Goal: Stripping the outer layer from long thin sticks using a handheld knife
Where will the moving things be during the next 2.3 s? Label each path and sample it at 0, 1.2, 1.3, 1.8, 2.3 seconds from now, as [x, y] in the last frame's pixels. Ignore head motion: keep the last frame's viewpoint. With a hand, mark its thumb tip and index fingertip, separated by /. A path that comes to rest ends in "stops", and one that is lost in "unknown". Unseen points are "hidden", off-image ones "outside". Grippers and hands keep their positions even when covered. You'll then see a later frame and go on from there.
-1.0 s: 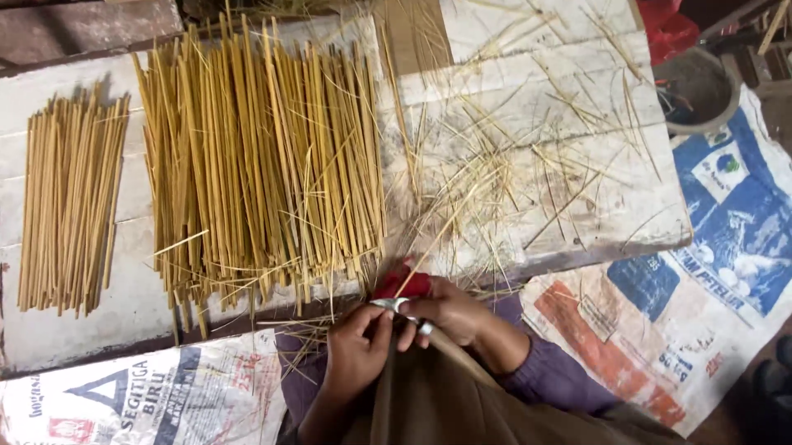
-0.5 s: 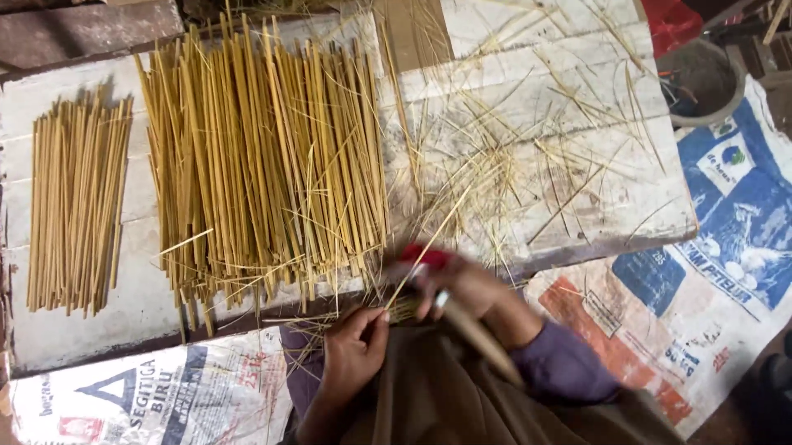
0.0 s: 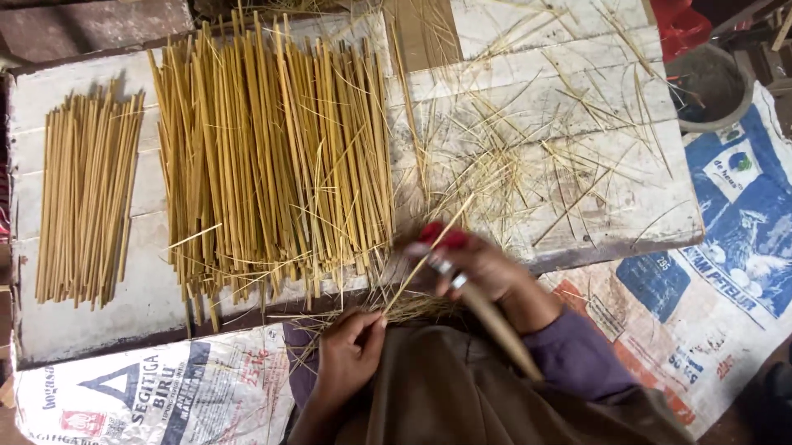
knife with wooden handle: [470, 295] [436, 332] [450, 310] [450, 305] [450, 329]
thin bamboo stick: [424, 260] [416, 266] [408, 268] [404, 280] [411, 284]
right hand: [438, 253]/[420, 233] [398, 305]/[387, 291] [416, 281]/[397, 255] [414, 274]/[396, 251] [417, 306]/[399, 281]

